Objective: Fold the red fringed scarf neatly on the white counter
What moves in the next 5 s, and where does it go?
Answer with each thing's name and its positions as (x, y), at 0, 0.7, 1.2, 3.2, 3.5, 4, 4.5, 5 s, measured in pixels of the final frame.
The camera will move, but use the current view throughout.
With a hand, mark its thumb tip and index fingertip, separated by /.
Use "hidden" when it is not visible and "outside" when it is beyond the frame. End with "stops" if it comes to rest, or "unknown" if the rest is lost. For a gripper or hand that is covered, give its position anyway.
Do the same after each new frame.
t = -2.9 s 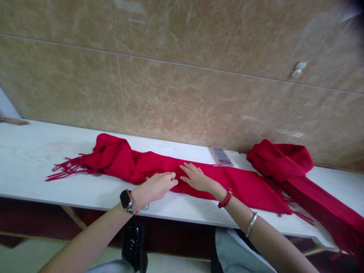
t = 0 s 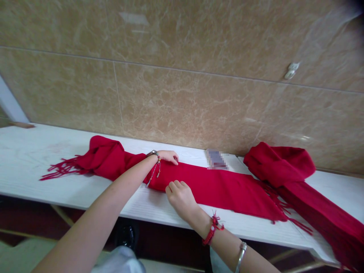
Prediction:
red fringed scarf: (169, 175) (203, 164) (192, 178) (176, 170) (186, 172) (187, 170) (181, 164) (182, 169)
left hand: (178, 166)/(178, 164) (220, 139)/(222, 136) (248, 176)/(256, 176) unknown
right hand: (169, 190)/(169, 194) (234, 176)/(222, 170) (281, 209)/(266, 197) (225, 192)/(223, 174) (222, 192)/(216, 183) (229, 176)/(225, 168) (231, 185)/(226, 176) (240, 187)/(229, 181)

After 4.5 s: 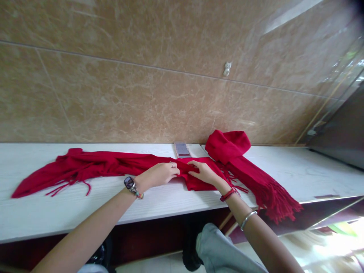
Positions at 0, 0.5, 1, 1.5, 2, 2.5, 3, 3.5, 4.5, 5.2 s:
red fringed scarf: (142, 163) (143, 168) (144, 169) (148, 169) (145, 169) (144, 165) (154, 175) (161, 175) (146, 170) (145, 171)
left hand: (175, 176)/(176, 179) (168, 191)/(168, 197) (180, 193)/(186, 179) (180, 180)/(186, 177) (176, 178)/(180, 174) (156, 174)/(166, 177) (176, 156)/(177, 159) (185, 158)/(182, 160) (182, 188)/(186, 173) (172, 180)/(176, 182)
right hand: (190, 172)/(186, 165) (196, 172)/(189, 169) (196, 189)/(190, 178) (207, 186)/(197, 183) (205, 185)/(195, 184) (206, 184)/(195, 181) (203, 187)/(193, 184) (203, 188)/(194, 184) (192, 180)/(185, 178) (192, 185)/(186, 183)

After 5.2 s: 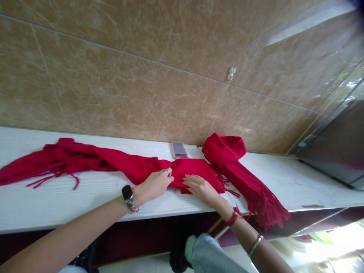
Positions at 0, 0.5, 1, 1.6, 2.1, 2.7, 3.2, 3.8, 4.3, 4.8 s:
red fringed scarf: (139, 168) (140, 166) (137, 168) (139, 170) (139, 170) (138, 169) (145, 165) (151, 176) (142, 174) (140, 170)
left hand: (167, 180)/(171, 182) (156, 180)/(168, 178) (162, 186)/(168, 186) (161, 190)/(166, 191) (163, 190)/(166, 192) (169, 194)/(174, 186) (161, 176)/(165, 174) (147, 180)/(150, 166) (169, 178)/(173, 171) (178, 183)/(180, 170)
right hand: (187, 187)/(181, 183) (188, 167)/(183, 166) (168, 165)/(167, 164) (168, 163)/(167, 164) (166, 161)/(168, 161) (179, 162)/(176, 157) (180, 183)/(177, 173) (182, 182)/(182, 170) (184, 178)/(186, 166) (193, 174)/(196, 166)

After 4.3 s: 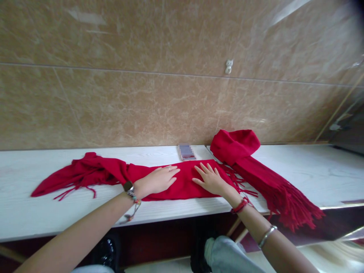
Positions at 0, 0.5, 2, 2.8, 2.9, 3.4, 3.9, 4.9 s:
red fringed scarf: (151, 178) (150, 175) (154, 181) (125, 180) (122, 181) (136, 177) (142, 180) (138, 182)
left hand: (176, 180)/(180, 173) (187, 185)/(188, 171) unknown
right hand: (192, 179)/(194, 167) (201, 175)/(204, 166) (127, 190)/(130, 177) (130, 186)/(128, 180) (132, 192)/(129, 185) (159, 183)/(150, 175) (161, 192)/(154, 192) (165, 194)/(155, 194)

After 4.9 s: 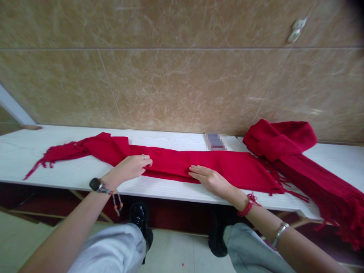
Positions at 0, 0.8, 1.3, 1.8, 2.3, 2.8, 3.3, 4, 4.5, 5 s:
red fringed scarf: (171, 163) (172, 165) (169, 166) (170, 163) (171, 163) (163, 165) (173, 165) (156, 164) (151, 164) (147, 164)
left hand: (144, 167)/(150, 168) (158, 163)/(162, 165) (175, 153)/(174, 154) (180, 146)/(180, 148) (161, 154)/(163, 145) (154, 171)/(158, 160) (116, 141)/(105, 135) (82, 151)/(81, 148) (54, 146)/(59, 144) (86, 133)/(83, 131)
right hand: (197, 178)/(187, 176) (190, 172)/(183, 162) (184, 179)/(179, 164) (183, 179)/(178, 168) (183, 178)/(178, 168) (170, 178)/(168, 166) (142, 171)/(141, 160) (142, 172)/(141, 164) (144, 173)/(142, 164) (146, 173)/(143, 165)

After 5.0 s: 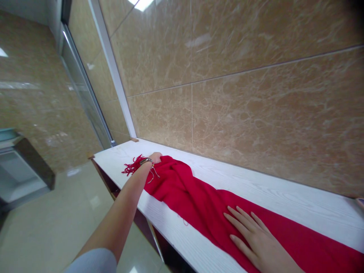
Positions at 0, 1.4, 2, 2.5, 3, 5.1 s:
red fringed scarf: (227, 215) (229, 216) (228, 219) (207, 208) (190, 197) (187, 197)
left hand: (166, 151)/(165, 148) (156, 178)/(159, 180) (150, 185)/(153, 189) unknown

